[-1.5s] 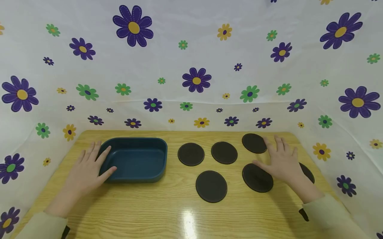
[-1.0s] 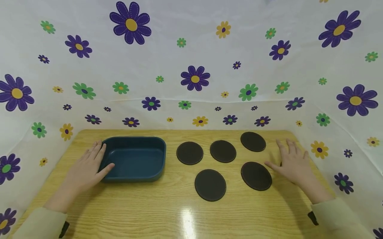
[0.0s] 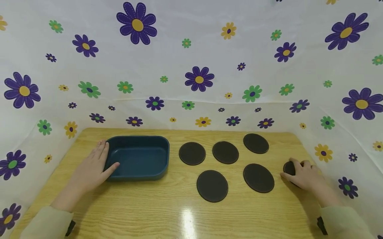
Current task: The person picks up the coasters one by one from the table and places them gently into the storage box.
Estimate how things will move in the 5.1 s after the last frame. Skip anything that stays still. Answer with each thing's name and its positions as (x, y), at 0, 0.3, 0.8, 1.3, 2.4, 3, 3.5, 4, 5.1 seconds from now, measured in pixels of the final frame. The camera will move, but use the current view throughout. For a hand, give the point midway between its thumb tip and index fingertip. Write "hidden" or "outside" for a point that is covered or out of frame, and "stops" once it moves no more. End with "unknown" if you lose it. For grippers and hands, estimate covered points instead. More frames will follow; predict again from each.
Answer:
round black coaster: (294, 171) (293, 171) (289, 166) (274, 152) (219, 139) (187, 140) (165, 145) (145, 154) (149, 163)
right hand: (284, 163) (285, 164) (282, 161) (265, 149) (213, 137) (182, 139) (161, 146) (140, 153) (154, 149)

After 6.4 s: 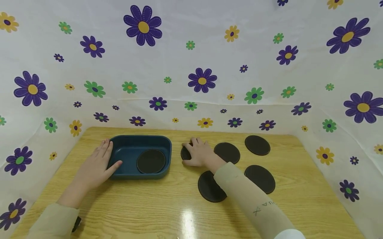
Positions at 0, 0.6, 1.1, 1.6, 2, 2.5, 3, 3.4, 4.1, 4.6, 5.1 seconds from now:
round black coaster: (190, 153) (190, 152) (189, 148) (183, 142) (174, 141) (157, 144) (146, 153) (146, 155) (149, 160) (153, 159) (153, 159)
right hand: (184, 151) (184, 151) (183, 146) (178, 141) (169, 141) (152, 145) (141, 153) (141, 155) (145, 156) (154, 161) (165, 165)

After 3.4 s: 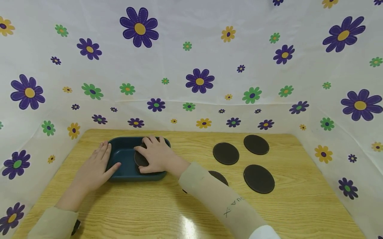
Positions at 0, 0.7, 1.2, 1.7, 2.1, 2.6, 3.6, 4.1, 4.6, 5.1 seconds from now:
round black coaster: (144, 157) (148, 161) (152, 161) stops
round black coaster: (218, 178) (218, 178) (218, 178) (218, 178) (218, 178) (218, 178) (211, 187) (211, 185) (210, 181) (203, 172)
right hand: (140, 157) (144, 157) (152, 162) (164, 166) (177, 168) (189, 176) (200, 185) (201, 185) (201, 180) (194, 171)

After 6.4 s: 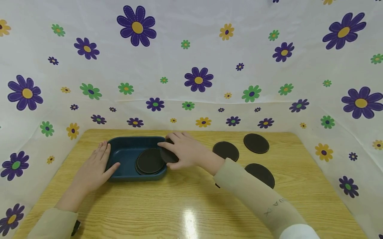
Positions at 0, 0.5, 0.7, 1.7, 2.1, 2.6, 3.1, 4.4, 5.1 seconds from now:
round black coaster: (171, 151) (157, 149) (153, 148) (145, 157) (147, 161) stops
right hand: (165, 153) (151, 151) (147, 150) (140, 159) (143, 158) (153, 154) (170, 148) (211, 144) (216, 150)

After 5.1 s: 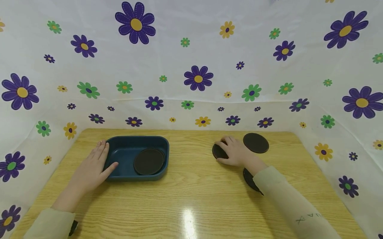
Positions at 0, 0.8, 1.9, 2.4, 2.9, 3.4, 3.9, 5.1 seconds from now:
round black coaster: (223, 151) (222, 151) (215, 143) (207, 139) (195, 140) (185, 142) (171, 146) (147, 157)
right hand: (216, 150) (216, 151) (210, 143) (202, 140) (191, 140) (181, 143) (167, 148) (144, 157)

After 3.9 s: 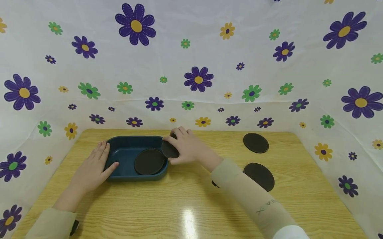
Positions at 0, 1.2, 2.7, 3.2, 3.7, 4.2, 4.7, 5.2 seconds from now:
round black coaster: (172, 147) (148, 158) (150, 161) stops
right hand: (168, 148) (145, 157) (161, 148) (175, 142) (191, 140) (208, 137) (223, 136) (235, 136)

